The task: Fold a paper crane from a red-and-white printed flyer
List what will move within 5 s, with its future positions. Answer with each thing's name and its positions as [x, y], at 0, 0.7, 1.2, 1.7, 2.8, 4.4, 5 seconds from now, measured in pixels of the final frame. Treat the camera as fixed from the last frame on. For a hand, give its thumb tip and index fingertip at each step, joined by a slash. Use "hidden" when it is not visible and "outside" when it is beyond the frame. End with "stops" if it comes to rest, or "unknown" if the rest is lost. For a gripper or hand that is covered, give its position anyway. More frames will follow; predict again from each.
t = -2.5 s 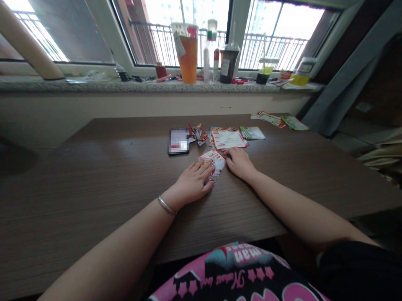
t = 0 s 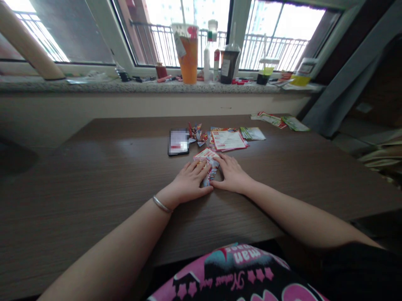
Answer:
red-and-white folded flyer: [209, 165] [209, 167] [210, 169] [210, 168] [214, 173] [209, 173] [208, 174]
left hand: [213, 188]/[210, 165] [211, 195]/[208, 167] [208, 188]/[208, 168] [208, 188]/[209, 168] [209, 182]/[213, 177] unknown
right hand: [211, 183]/[214, 158] [217, 169]/[216, 156] [219, 168]/[215, 157] [224, 157]/[220, 156] [222, 168]/[215, 164] [225, 172]/[218, 171] [229, 179]/[221, 174]

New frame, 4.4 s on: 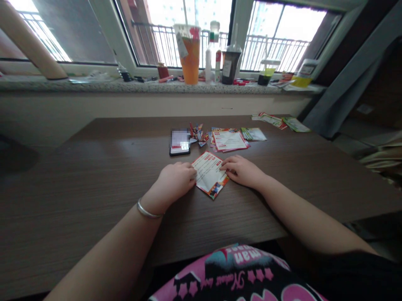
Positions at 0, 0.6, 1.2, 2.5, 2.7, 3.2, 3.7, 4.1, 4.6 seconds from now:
red-and-white folded flyer: [210, 174] [210, 174] [209, 174] [210, 165] stops
right hand: [226, 172]/[220, 171] [231, 180]/[223, 175] [229, 176]/[224, 176] [226, 165]/[225, 158] [230, 165]/[227, 162] [233, 166]/[227, 162] [228, 165]/[224, 163] [228, 166]/[223, 166] [228, 169]/[223, 170]

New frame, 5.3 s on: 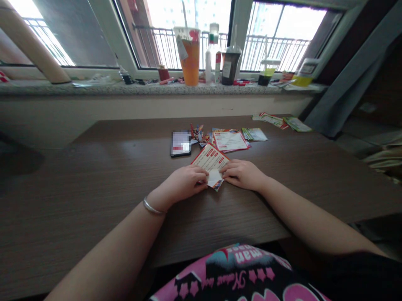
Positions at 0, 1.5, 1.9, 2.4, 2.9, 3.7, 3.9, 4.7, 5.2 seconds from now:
left hand: [207, 186]/[207, 186] [211, 180]/[205, 186] [206, 176]/[202, 182] [205, 177]/[200, 181] [203, 174]/[199, 178] [202, 174]/[199, 178] [201, 173]/[199, 176] [201, 179]/[199, 176] [201, 178]/[203, 177]

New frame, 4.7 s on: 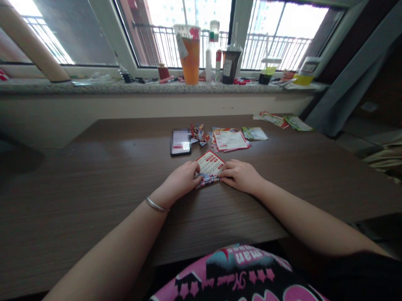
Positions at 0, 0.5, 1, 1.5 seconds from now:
left hand: [201, 178]/[199, 175] [201, 177]/[203, 176] [206, 177]/[205, 176] [209, 181]/[211, 177]

